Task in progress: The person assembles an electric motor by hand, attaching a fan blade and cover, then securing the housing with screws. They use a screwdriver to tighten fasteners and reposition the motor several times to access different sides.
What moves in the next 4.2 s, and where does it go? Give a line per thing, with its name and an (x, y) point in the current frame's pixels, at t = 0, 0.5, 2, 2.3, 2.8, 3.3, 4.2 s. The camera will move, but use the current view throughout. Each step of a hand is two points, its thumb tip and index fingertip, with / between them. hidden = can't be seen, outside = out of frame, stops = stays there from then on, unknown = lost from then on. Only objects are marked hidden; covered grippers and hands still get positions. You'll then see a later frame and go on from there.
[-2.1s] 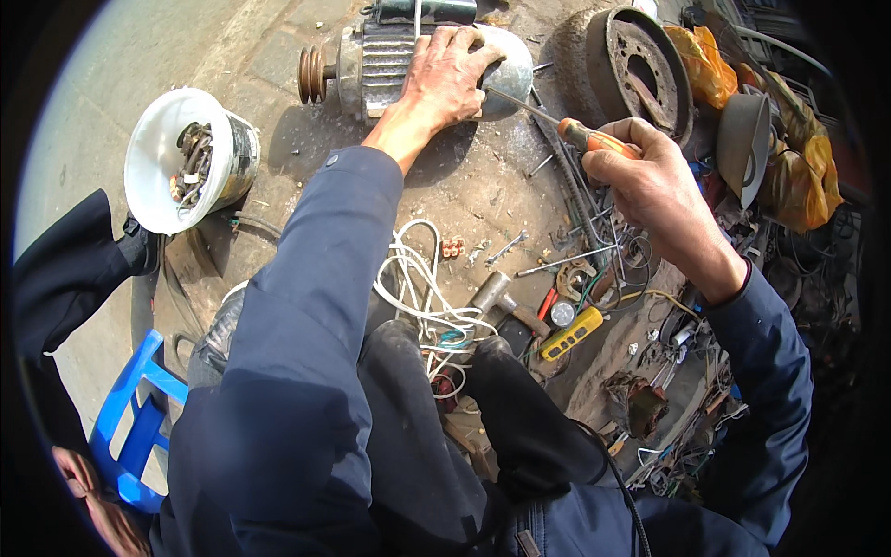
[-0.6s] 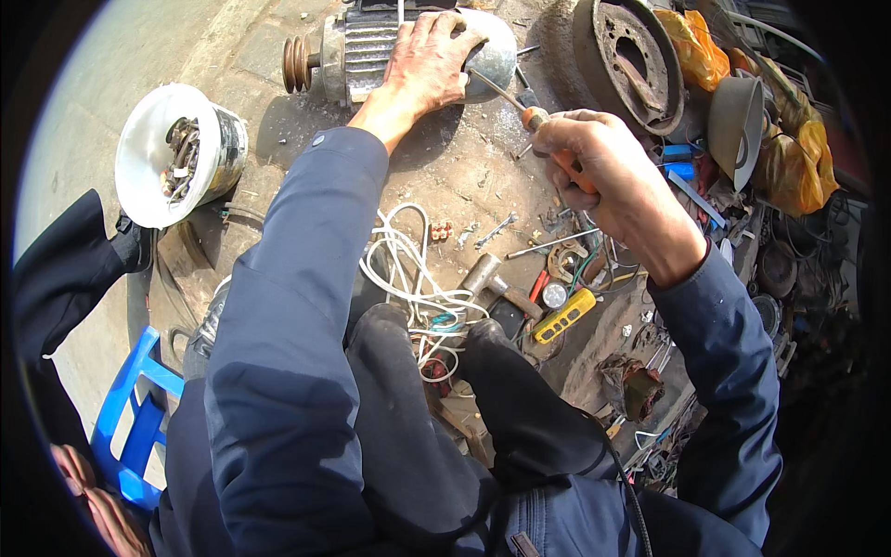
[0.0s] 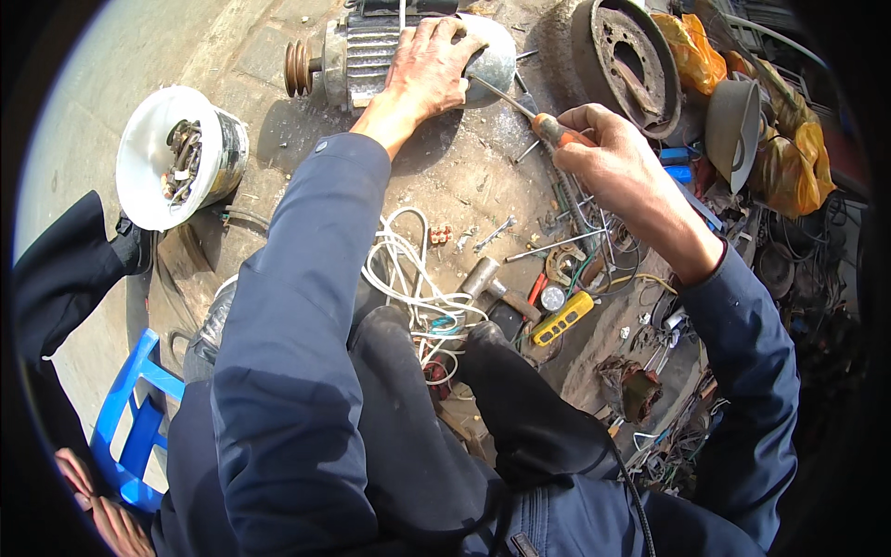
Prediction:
right hand: (555, 145)/(559, 139) (554, 130)/(554, 128) (559, 117)/(542, 127) (544, 136)/(556, 136) (541, 140)/(543, 140) (542, 129)/(535, 134) (543, 117)/(539, 130)

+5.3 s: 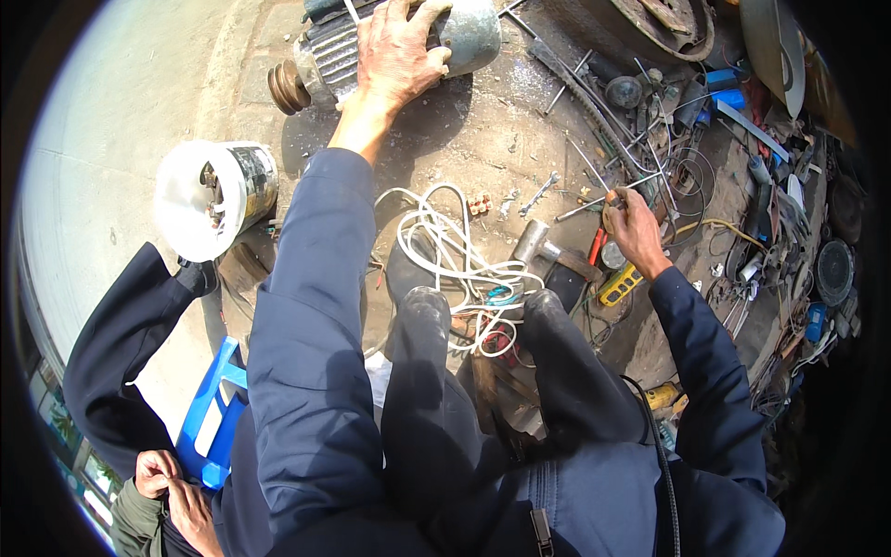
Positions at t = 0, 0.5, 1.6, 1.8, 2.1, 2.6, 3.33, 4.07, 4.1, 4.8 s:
orange-handled screwdriver: (608, 194) (585, 211) (585, 211) (585, 211) (585, 211) (585, 211) (590, 216) (595, 220) (597, 222) (538, 21)
grey electric motor: (383, 45) (387, 48) (397, 55) (404, 64) (409, 82) (405, 92) (411, 89) stops
left hand: (441, 50)/(442, 1) (281, 4)/(288, 6) (324, 3)/(338, 13) (309, 20)/(330, 28) (299, 53)/(323, 45) (306, 128)/(311, 105) (331, 88)/(316, 64) (397, 74)/(329, 50) stops
right hand: (612, 207)/(618, 187) (569, 117)/(577, 111) outside outside/(461, 6) (505, 33)/(473, 42) (486, 9)/(463, 22) (519, 124)/(520, 124) (601, 240)/(605, 224) (607, 245)/(610, 226) (625, 34)/outside

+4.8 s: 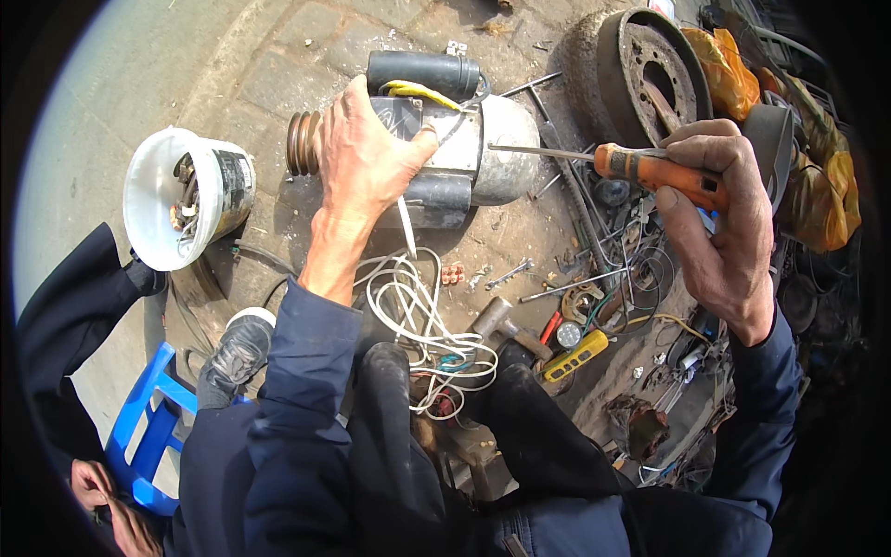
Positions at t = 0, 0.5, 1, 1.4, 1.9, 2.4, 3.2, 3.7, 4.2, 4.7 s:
orange-handled screwdriver: (613, 162) (601, 156) (579, 138) (546, 144) (612, 147) (508, 73) (491, 192) (559, 232) (533, 220) (539, 232)
grey electric motor: (425, 146) (424, 148) (424, 147) (426, 147) (426, 146) (417, 146) (388, 171) (364, 170) (384, 172) (413, 173)
left hand: (423, 130)/(360, 79) (424, 129)/(360, 77) (424, 127)/(359, 77) (430, 128)/(363, 77) (424, 129)/(364, 77) (329, 204)/(340, 188) (313, 93)/(331, 109) (252, 229)/(247, 216) (374, 213)/(365, 206) (329, 238)/(329, 225)
right hand: (675, 192)/(676, 157) (664, 181)/(664, 148) (639, 152)/(630, 115) (584, 149)/(586, 127) (642, 160)/(653, 136) (542, 77)/(530, 80) (517, 204)/(505, 208) (585, 235)/(576, 230) (561, 218)/(556, 218) (566, 238)/(564, 235)

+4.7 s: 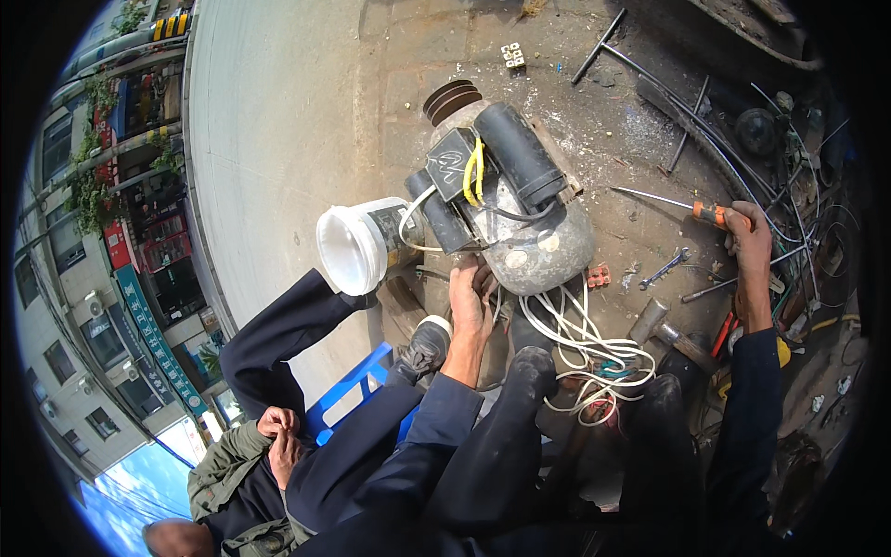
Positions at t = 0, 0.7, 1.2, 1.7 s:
white power cable: (585, 351) (567, 339) (547, 332) (598, 346)
left hand: (473, 258)/(480, 245) (518, 282)/(504, 267) (506, 319)/(502, 324) (443, 381)/(434, 362)
right hand: (729, 212)/(731, 207) (591, 355)/(605, 330) (566, 362)/(568, 345) (646, 360)/(649, 343)

